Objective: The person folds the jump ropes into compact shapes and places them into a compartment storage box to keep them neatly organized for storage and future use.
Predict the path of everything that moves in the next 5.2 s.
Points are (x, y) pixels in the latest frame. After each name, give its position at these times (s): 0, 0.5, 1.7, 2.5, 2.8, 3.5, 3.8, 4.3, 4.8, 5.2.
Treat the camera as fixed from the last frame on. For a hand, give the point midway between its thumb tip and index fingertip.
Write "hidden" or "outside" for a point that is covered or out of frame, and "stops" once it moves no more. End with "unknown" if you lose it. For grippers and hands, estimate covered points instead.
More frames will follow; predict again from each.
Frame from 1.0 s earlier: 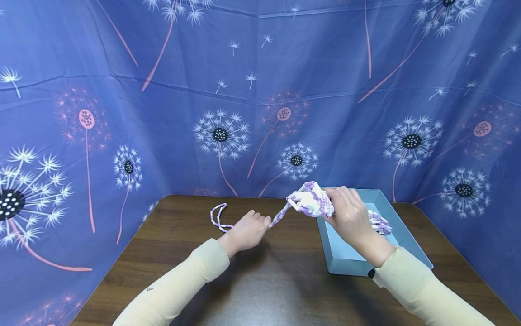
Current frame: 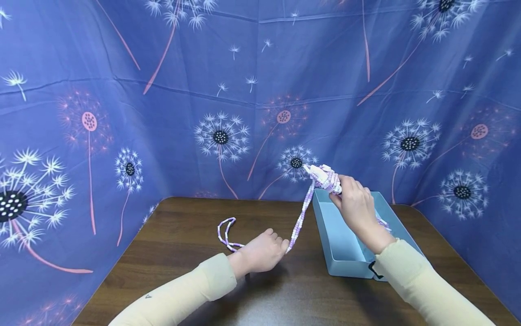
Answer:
purple and white beaded jump rope: (327, 179) (333, 180) (322, 205) (308, 235) (299, 247) (295, 270) (298, 270) (301, 259) (305, 242) (312, 227)
left hand: (286, 252) (293, 252) (303, 248) (303, 233) (302, 226) (291, 212) (287, 211) (284, 212) (286, 212) (291, 214)
right hand: (341, 186) (349, 187) (341, 209) (324, 228) (319, 236) (308, 254) (310, 253) (315, 239) (323, 224) (324, 219)

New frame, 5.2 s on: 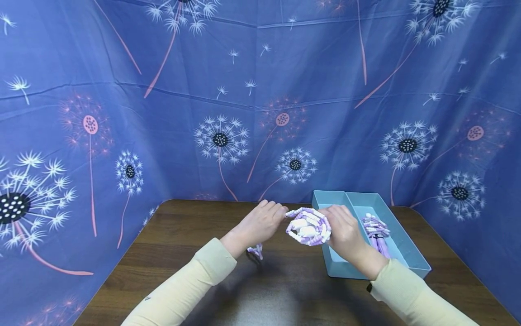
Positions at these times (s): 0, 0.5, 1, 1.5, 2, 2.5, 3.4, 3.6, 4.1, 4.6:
purple and white beaded jump rope: (311, 227) (313, 229) (321, 217) (337, 194) (336, 187) (330, 189) (323, 197) (320, 202) (312, 214) (305, 228)
left hand: (290, 215) (281, 217) (272, 226) (269, 231) (272, 237) (272, 244) (286, 254) (288, 251) (292, 240) (290, 228)
right hand: (322, 220) (325, 220) (332, 214) (349, 196) (350, 191) (346, 195) (341, 205) (339, 210) (332, 221) (329, 224)

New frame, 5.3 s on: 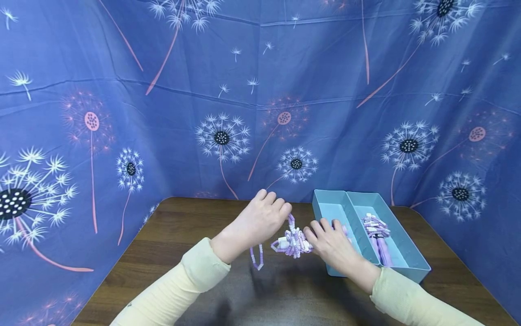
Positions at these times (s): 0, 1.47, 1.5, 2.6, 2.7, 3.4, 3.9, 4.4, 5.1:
purple and white beaded jump rope: (296, 243) (304, 243) (304, 243) (322, 228) (322, 228) (324, 209) (323, 200) (321, 197) (324, 196)
left hand: (288, 212) (290, 211) (290, 211) (282, 215) (284, 217) (284, 228) (283, 231) (286, 239) (294, 248)
right hand: (315, 242) (320, 229) (320, 229) (333, 220) (333, 219) (335, 210) (337, 208) (338, 205) (343, 204)

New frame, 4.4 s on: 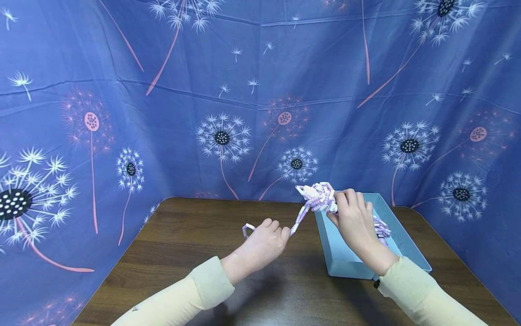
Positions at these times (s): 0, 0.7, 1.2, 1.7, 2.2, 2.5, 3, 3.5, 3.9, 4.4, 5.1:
purple and white beaded jump rope: (322, 197) (324, 196) (315, 204) (305, 217) (303, 244) (293, 248) (294, 251) (298, 244) (299, 243) (300, 241) (302, 245)
left hand: (287, 239) (295, 248) (307, 253) (317, 247) (308, 227) (300, 220) (293, 224) (296, 218) (292, 222) (297, 227) (303, 234)
right hand: (339, 205) (344, 204) (337, 211) (327, 219) (316, 235) (311, 242) (311, 243) (314, 232) (315, 233) (318, 235) (318, 239)

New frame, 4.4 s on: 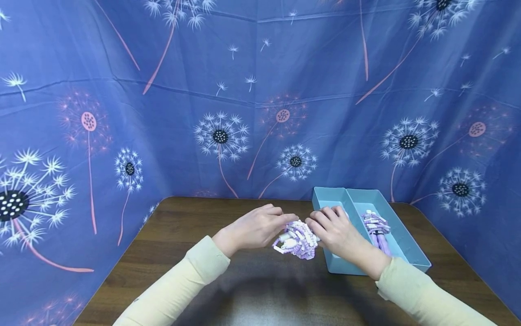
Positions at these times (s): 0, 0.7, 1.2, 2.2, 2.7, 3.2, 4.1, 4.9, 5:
left hand: (296, 225) (302, 232) (301, 227) (300, 220) (302, 220) (301, 217) (300, 215) (306, 221) (307, 222)

